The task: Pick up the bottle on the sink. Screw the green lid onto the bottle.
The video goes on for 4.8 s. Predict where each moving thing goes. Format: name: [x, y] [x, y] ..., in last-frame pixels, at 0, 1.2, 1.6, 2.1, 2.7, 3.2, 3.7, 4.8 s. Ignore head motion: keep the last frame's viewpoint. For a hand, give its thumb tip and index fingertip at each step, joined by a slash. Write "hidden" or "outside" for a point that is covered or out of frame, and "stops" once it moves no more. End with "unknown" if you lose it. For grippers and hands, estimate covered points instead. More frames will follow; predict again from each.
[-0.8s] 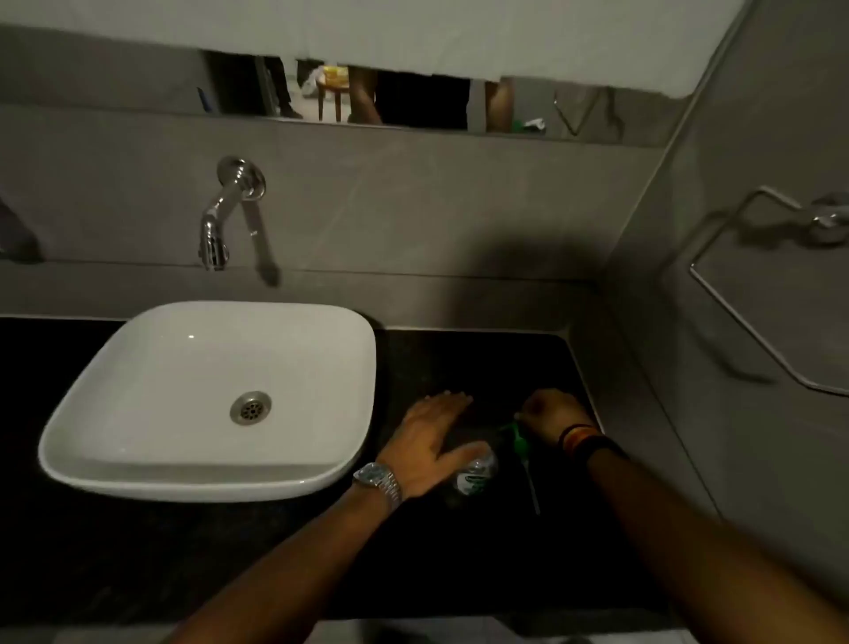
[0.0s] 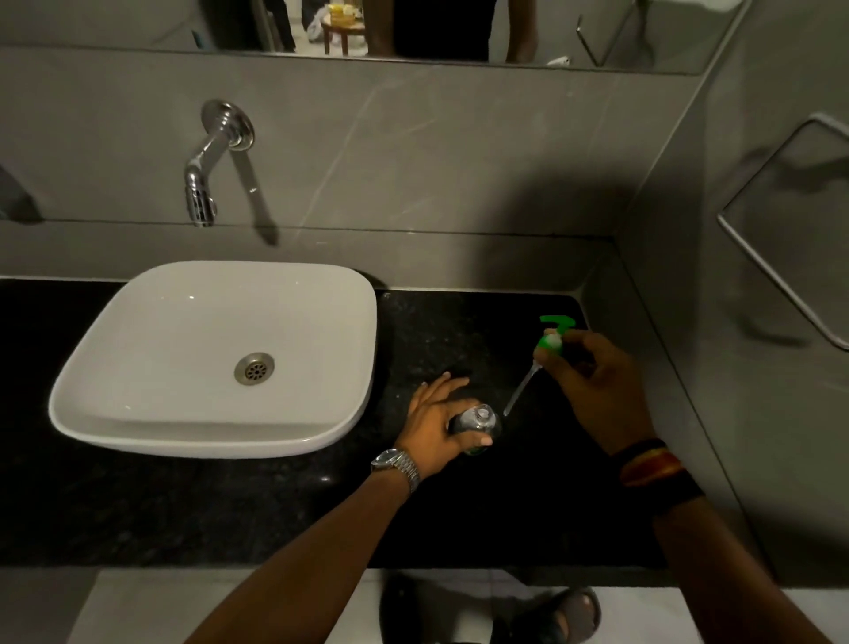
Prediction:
green pump lid with tube: [550, 340] [484, 404] [486, 400] [490, 405] [484, 410] [484, 403] [484, 403] [478, 418]
right hand: [539, 354]/[548, 339] [470, 420]/[496, 415] [471, 416]/[487, 399] [477, 420]/[490, 397] [484, 423]/[481, 398] [473, 420]/[484, 402] [475, 423]/[479, 398] [477, 405]/[499, 414]

